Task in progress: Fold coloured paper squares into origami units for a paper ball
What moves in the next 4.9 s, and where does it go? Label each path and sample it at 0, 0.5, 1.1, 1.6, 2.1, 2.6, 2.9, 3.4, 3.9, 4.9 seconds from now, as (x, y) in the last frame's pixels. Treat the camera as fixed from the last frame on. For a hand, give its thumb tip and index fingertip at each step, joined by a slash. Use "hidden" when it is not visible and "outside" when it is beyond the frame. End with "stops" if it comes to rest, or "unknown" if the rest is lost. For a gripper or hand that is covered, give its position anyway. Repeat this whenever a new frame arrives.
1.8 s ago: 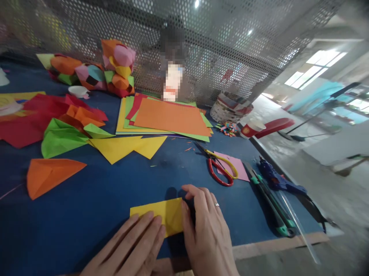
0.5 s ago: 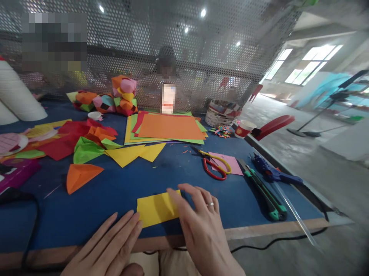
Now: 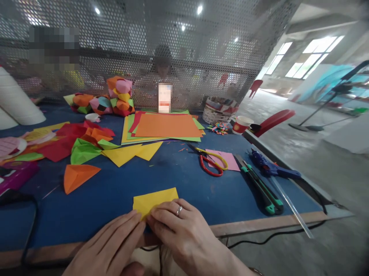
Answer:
yellow origami paper square: (155, 202) (156, 203) (160, 202) (161, 203) (157, 205) (155, 202) (156, 204) (156, 203) (151, 205) (157, 230)
left hand: (140, 263)/(141, 227) (142, 245)/(145, 227) (159, 255)/(159, 222) (155, 247)/(158, 224) (129, 253)/(137, 229) (154, 269)/(155, 223) (147, 265)/(152, 223) (143, 263)/(152, 224) (144, 261)/(148, 228) (129, 231)/(156, 216)
right hand: (151, 234)/(148, 226) (161, 230)/(157, 220) (188, 218)/(173, 212) (194, 217)/(174, 213) (196, 217)/(175, 215) (163, 210)/(171, 213) (169, 211)/(175, 208) (190, 204)/(181, 203) (161, 198)/(155, 185) (171, 209)/(162, 223)

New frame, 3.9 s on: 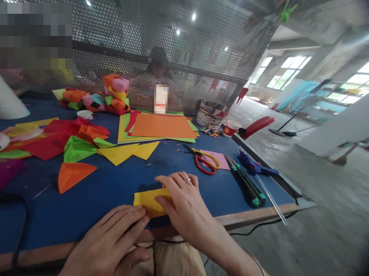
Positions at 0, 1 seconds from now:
yellow origami paper square: (151, 202) (158, 224)
left hand: (147, 253)/(149, 223) (131, 226)/(158, 210)
right hand: (160, 195)/(154, 182) (171, 204)/(163, 218)

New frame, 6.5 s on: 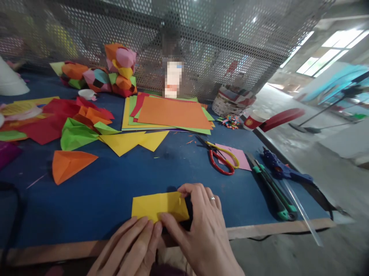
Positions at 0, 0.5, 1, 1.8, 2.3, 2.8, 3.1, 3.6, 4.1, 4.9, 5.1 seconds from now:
right hand: (171, 203)/(179, 197) (187, 208)/(188, 201) (193, 212)/(180, 207) (188, 230)/(170, 226) (188, 230)/(168, 227) (190, 231)/(171, 228) (190, 231)/(171, 225) (191, 231)/(171, 227) (163, 215)/(170, 221) (198, 213)/(194, 211) (199, 210)/(193, 208)

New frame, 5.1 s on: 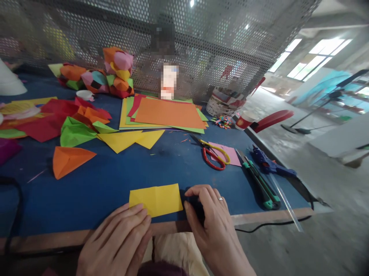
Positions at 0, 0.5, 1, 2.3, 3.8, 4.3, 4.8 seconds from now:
yellow origami paper square: (156, 201) (148, 198) (146, 209) (154, 182) stops
right hand: (191, 201)/(186, 199) (155, 204)/(153, 188) (168, 202)/(155, 214) (176, 197)/(162, 198) (166, 191)/(167, 182) (181, 187)/(175, 181) (170, 191)/(170, 180)

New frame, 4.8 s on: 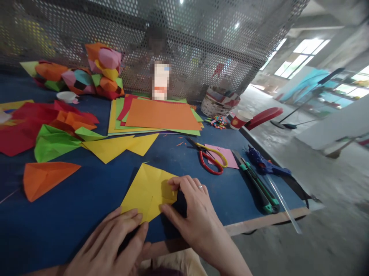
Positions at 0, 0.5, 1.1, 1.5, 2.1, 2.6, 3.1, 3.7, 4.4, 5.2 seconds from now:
yellow origami paper square: (149, 193) (148, 194) (148, 201) (150, 199) (152, 199) (150, 199) (150, 198) (144, 200) (141, 198) (141, 197)
left hand: (129, 241)/(148, 228) (103, 224)/(129, 200) (141, 219)/(140, 227) (150, 208)/(143, 214) (146, 211)/(141, 217) (143, 208)/(129, 215) (142, 207)/(128, 215) (136, 225)/(149, 215) (119, 263)/(152, 230) (129, 260)/(154, 227)
right hand: (167, 203)/(166, 190) (177, 201)/(154, 206) (176, 232)/(151, 234) (176, 241)/(152, 237) (176, 242)/(152, 231) (170, 255)/(149, 231) (166, 245)/(148, 233) (162, 204)/(156, 199) (157, 197)/(158, 202) (155, 196)/(157, 201)

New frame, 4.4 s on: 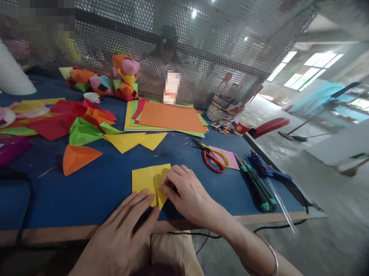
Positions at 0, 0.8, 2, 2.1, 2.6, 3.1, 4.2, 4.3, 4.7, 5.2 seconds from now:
yellow origami paper square: (151, 184) (151, 183) (153, 184) (154, 184) (154, 181) (154, 181) (153, 185) (155, 185) (168, 192) (164, 192)
left hand: (131, 232)/(160, 209) (140, 230)/(162, 208) (141, 228)/(163, 209) (140, 228)/(163, 209) (141, 231)/(159, 210) (157, 241)/(153, 204) (166, 238)/(170, 216) (163, 236)/(168, 216) (159, 229)/(163, 207) (158, 230)/(162, 210)
right hand: (164, 185)/(165, 189) (162, 185)/(164, 189) (174, 177)/(170, 173) (176, 174)/(170, 173) (175, 214)/(153, 207) (169, 217)/(150, 206) (170, 167)/(162, 154) (172, 168)/(164, 158) (194, 210)/(175, 195) (189, 206)/(169, 199)

